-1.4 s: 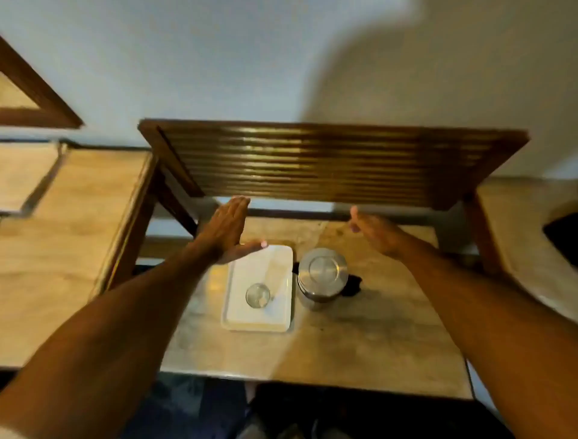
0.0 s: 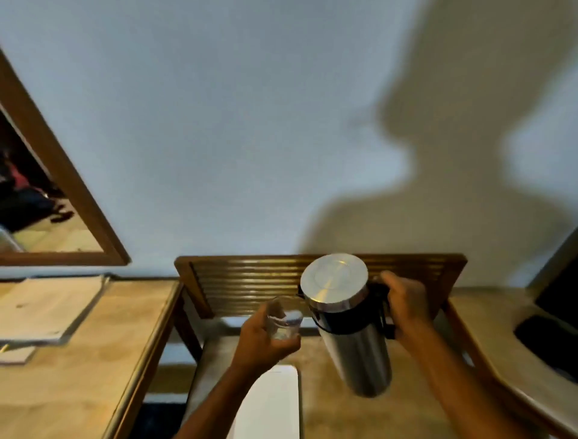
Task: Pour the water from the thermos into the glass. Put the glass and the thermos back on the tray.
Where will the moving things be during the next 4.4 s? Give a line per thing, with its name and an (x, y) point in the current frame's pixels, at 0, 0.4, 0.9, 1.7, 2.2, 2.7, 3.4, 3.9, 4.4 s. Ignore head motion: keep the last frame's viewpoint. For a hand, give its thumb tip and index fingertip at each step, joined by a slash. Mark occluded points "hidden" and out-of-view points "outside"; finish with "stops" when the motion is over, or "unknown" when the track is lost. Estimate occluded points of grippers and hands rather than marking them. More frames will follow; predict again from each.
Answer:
clear drinking glass: (284, 323) (280, 267) (282, 250) (280, 238) (265, 230) (270, 230) (273, 344) (278, 399) (280, 401)
steel thermos with blue band: (348, 321) (396, 220) (413, 191) (401, 153) (390, 164) (360, 226) (333, 343) (333, 371) (329, 375)
left hand: (299, 343)/(287, 316) (317, 280)/(291, 248) (317, 262)/(294, 223) (314, 247)/(292, 209) (304, 239)/(280, 200) (303, 250)/(283, 211) (286, 364)/(274, 333) (292, 413)/(276, 391) (294, 414)/(279, 392)
right hand: (375, 280)/(369, 287) (361, 122)/(357, 144) (354, 95)/(366, 119) (332, 65)/(373, 78) (340, 69)/(370, 99) (395, 143)/(398, 165) (369, 329)/(364, 341) (360, 364)/(359, 373) (355, 369)/(355, 377)

